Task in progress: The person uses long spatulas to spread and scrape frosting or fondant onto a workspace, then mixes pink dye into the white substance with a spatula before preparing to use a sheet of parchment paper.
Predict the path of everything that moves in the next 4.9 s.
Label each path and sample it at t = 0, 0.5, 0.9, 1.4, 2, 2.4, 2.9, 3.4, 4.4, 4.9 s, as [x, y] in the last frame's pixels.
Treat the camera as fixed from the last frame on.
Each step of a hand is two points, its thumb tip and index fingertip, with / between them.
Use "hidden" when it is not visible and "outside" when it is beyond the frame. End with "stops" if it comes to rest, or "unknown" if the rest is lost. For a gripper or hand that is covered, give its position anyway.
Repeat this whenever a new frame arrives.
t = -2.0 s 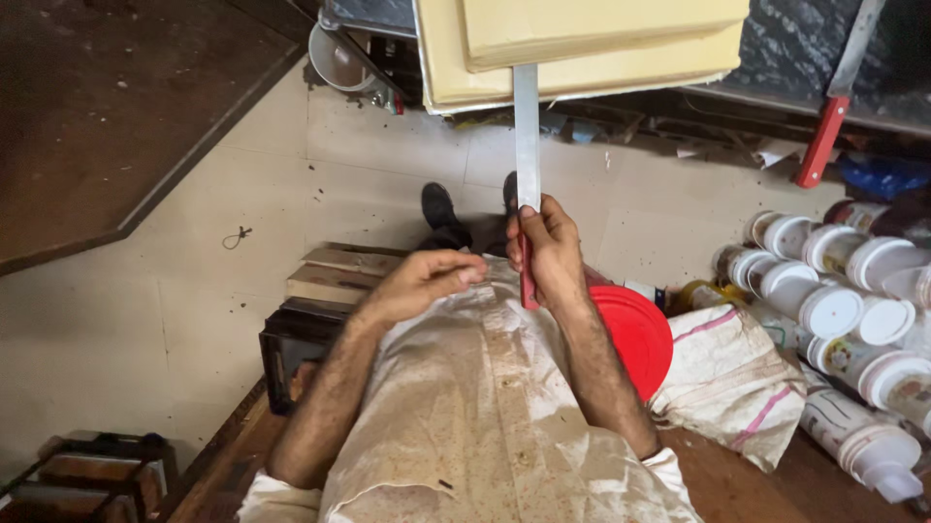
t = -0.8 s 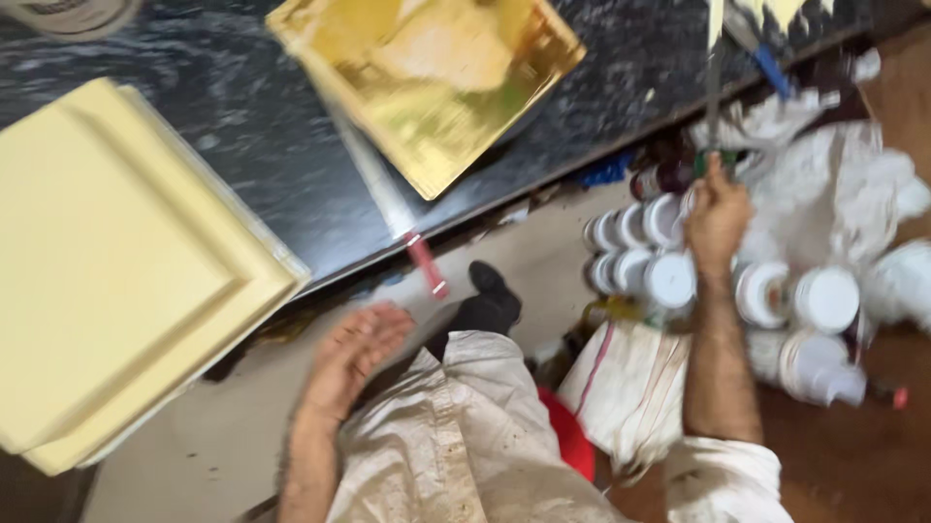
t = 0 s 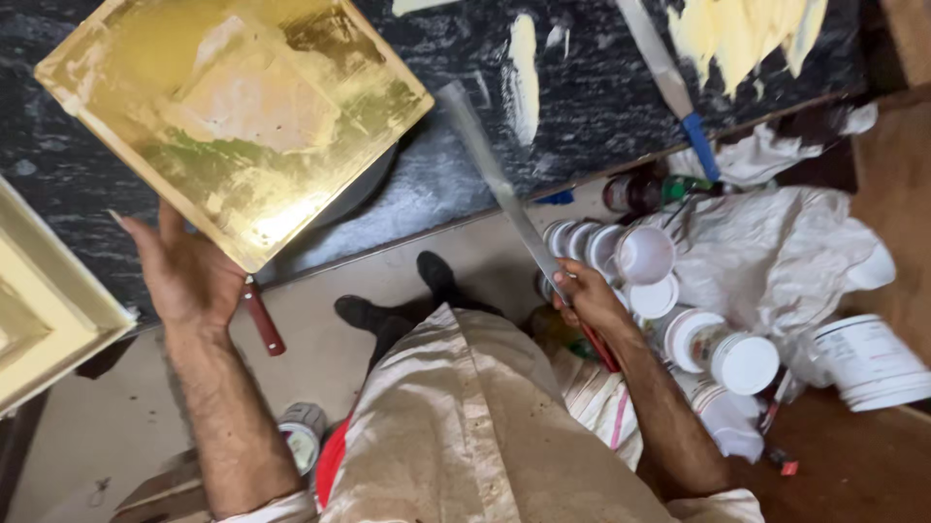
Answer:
long knife with bright red handle: [521, 218] [497, 184] [563, 166] [414, 103] [435, 119] [397, 139] [455, 110] [396, 151] [554, 85] [526, 77]
square gold cake board: [237, 94] [203, 128] [256, 130] [235, 122] [246, 139] [262, 131] [261, 139] [278, 119] [308, 106] [305, 226]
round black turntable: [349, 182] [328, 186] [399, 115] hidden hidden hidden hidden hidden hidden [283, 33]
left hand: [122, 221]/[182, 168] [118, 260]/[157, 206] [174, 292]/[233, 228] outside/[109, 176] [60, 273]/[152, 191] [199, 289]/[255, 230] [133, 297]/[205, 211] [256, 276]/[298, 214] [283, 217]/[272, 212] [311, 376]/[292, 345]
right hand: [564, 271]/[556, 263] [547, 245]/[543, 217] [572, 246]/[567, 208] [445, 160]/[432, 123] [459, 178]/[448, 142] [440, 202]/[430, 163] [475, 166]/[464, 132] [436, 214]/[422, 176] [554, 180]/[559, 141] [508, 171]/[500, 132]

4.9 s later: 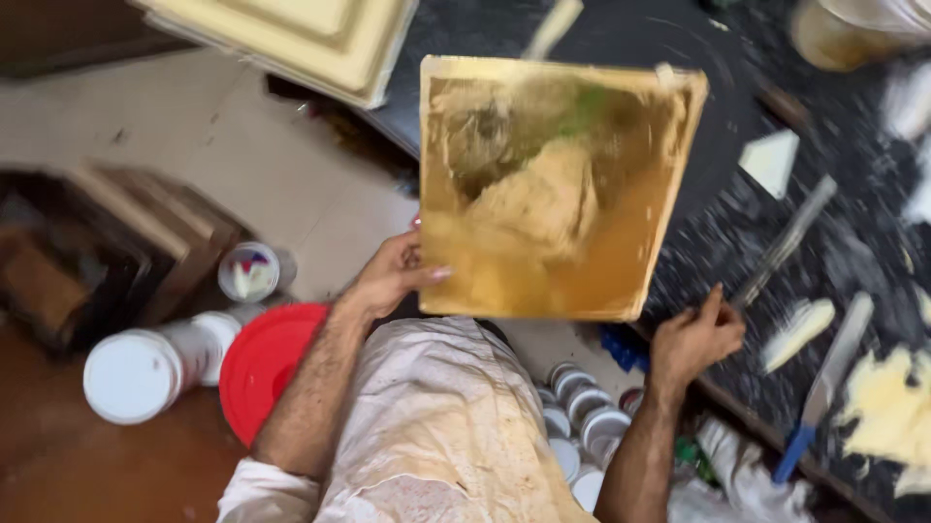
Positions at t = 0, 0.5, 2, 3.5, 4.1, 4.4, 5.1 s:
long knife with bright red handle: [764, 272] [725, 308] stops
long knife with riveted red handle: [551, 32] [551, 32] [450, 125] [709, 478] [673, 318] [679, 331] [818, 449]
square gold cake board: [550, 189] [155, 256] hidden hidden hidden hidden hidden
left hand: [446, 275]/[454, 242] [193, 343]/[175, 324] [359, 313]/[365, 306] [471, 319]/[475, 313] [442, 323]/[449, 313] [437, 331]/[443, 324] [384, 329]/[390, 323]
right hand: [690, 310]/[721, 285] [525, 201]/[548, 174] [424, 240]/[460, 210] outside [641, 383]/[661, 359] [665, 385]/[647, 389] [806, 441]/[814, 409]

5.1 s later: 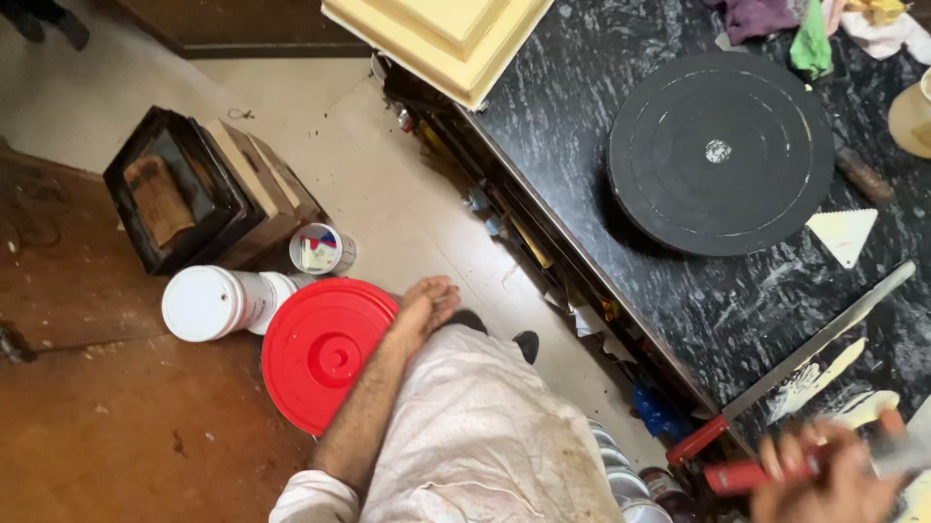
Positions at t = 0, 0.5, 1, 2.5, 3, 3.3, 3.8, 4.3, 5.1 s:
long knife with riveted red handle: [880, 461] [573, 88] hidden outside stops
square two-tier yellow cake: [439, 29] [439, 29] [439, 29] [460, 9] [450, 50] [474, 56] [584, 143] [611, 139] [658, 139]
left hand: [442, 285]/[447, 283] [300, 140]/[310, 140] [291, 63]/[303, 67] outside outside outside [533, 37]/[578, 58] [545, 36]/[596, 64] [521, 29]/[568, 77]
right hand: [868, 445]/[881, 418] [515, 122]/[531, 104] outside [367, 77]/[398, 44] [379, 135]/[427, 100] [428, 169]/[467, 137] [545, 269]/[588, 235] [618, 267]/[672, 229] [650, 271]/[694, 233]

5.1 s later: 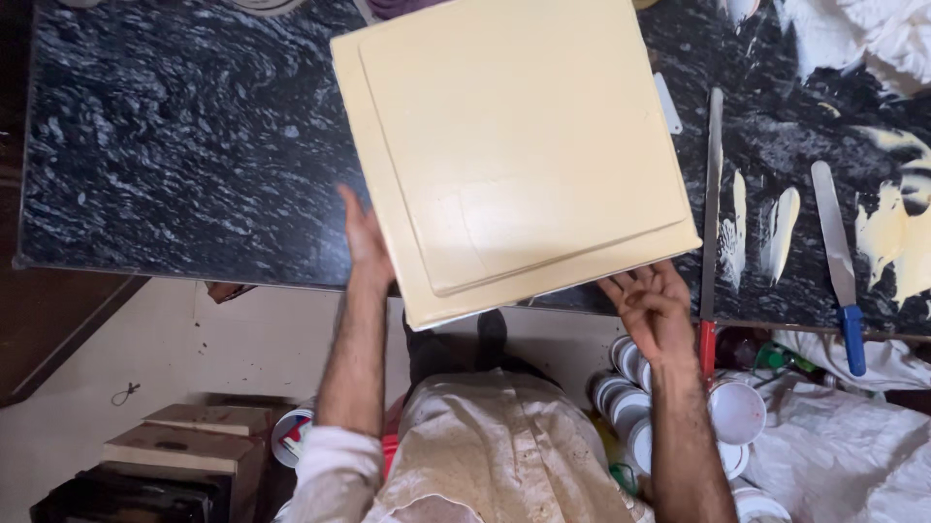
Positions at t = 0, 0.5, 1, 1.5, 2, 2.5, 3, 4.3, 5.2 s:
long knife with bright red handle: [711, 232] [711, 232] [711, 232] [711, 232] [711, 232] [711, 232] [711, 232] [684, 250] [623, 224]
square two-tier yellow cake: [516, 145] [475, 159] [470, 147] [527, 188] [508, 175] [487, 163] [470, 154] [375, 132] [375, 132]
blue-handled icing spatula: [839, 266] [839, 266] [839, 266] [839, 266] [839, 266] [839, 266] [839, 266] [839, 266] [788, 247]
purple cloth: [404, 6] [404, 6] [404, 6] outside [231, 26] [221, 46] [55, 175] [234, 204] [234, 204]
left hand: [338, 190]/[409, 179] [266, 222]/[365, 193] [254, 178]/[344, 176] [445, 24]/outside [239, 58]/[226, 44] [286, 74]/[286, 74] [141, 149]/[85, 135] [611, 332]/[614, 336] [575, 338]/[570, 335]
right hand: [634, 305]/[636, 240] [585, 308]/[582, 241] [510, 331]/[531, 258] [567, 357]/[593, 321] [549, 333]/[570, 293] [541, 327]/[553, 292] [525, 322]/[537, 276] [630, 329]/[627, 297] [762, 299]/[779, 277]

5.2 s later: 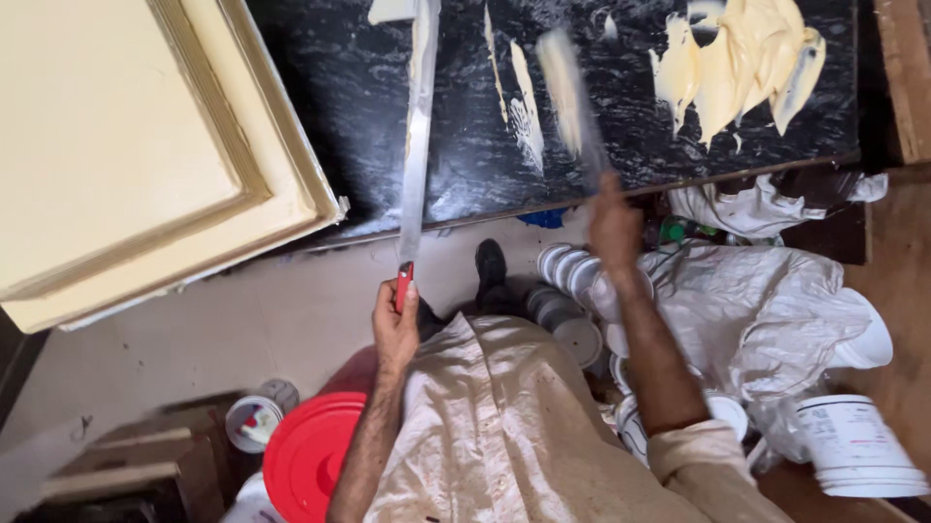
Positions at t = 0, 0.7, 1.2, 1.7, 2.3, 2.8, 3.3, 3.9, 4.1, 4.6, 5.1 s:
long knife with bright red handle: [416, 160] [488, 170] [460, 208] [479, 179] [316, 159] [293, 115] [308, 86] stops
blue-handled icing spatula: [589, 138] [547, 209] [584, 133] [491, 212] [631, 192] [575, 157] [487, 163] outside outside [589, 145] [557, 196]
left hand: [412, 287]/[412, 286] [438, 263]/[432, 268] [397, 312]/[387, 303] [396, 302]/[412, 264] [332, 295]/[311, 272] [337, 282]/[312, 262] [348, 316]/[337, 297] [325, 313]/[312, 301] [410, 254]/[406, 245] [448, 57]/[397, 33] [311, 259]/[326, 243]
right hand: [595, 198]/[605, 172] [557, 272]/[565, 243] [595, 187]/[598, 160] [527, 275]/[522, 242] [637, 242]/[625, 244] [580, 204]/[573, 208] [518, 210]/[524, 179] [544, 33]/[541, 2] [514, 1]/outside [586, 225]/[590, 192] [571, 240]/[565, 239]

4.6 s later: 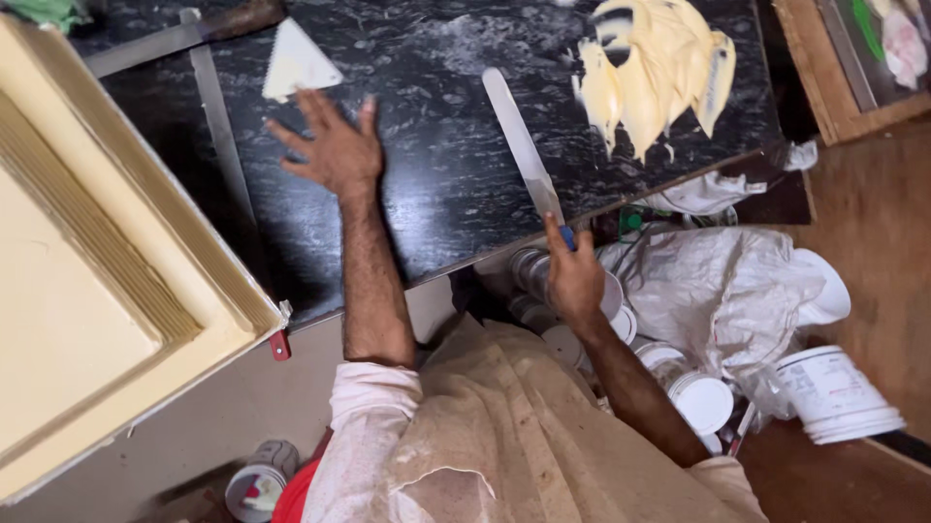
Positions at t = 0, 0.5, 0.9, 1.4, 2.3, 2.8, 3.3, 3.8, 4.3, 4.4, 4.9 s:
square two-tier yellow cake: [80, 276] [80, 276] [25, 225] [18, 227] [83, 288] [148, 252] [163, 247] [123, 242] stops
blue-handled icing spatula: [535, 174] [515, 218] [495, 204] [462, 220] [427, 174] [464, 237] [488, 266] [581, 232] [712, 116] [683, 91] [618, 133]
left hand: [377, 104]/[319, 86] [273, 331]/[287, 310] [125, 337]/[143, 291] [125, 346]/[142, 294] [150, 361]/[166, 325] [177, 344]/[197, 311] [137, 419]/[158, 376] [244, 368]/[240, 343] [401, 282]/[365, 274] [403, 281]/[364, 273] [396, 271]/[360, 267]
right hand: [547, 247]/[545, 215] [535, 262]/[530, 259] [510, 259]/[522, 228] [506, 267]/[503, 231] [464, 238]/[451, 201] [481, 272]/[478, 293] [506, 317]/[495, 332] [584, 285]/[588, 254] [720, 168]/[724, 131] [706, 163]/[705, 132] [636, 188]/[630, 152]

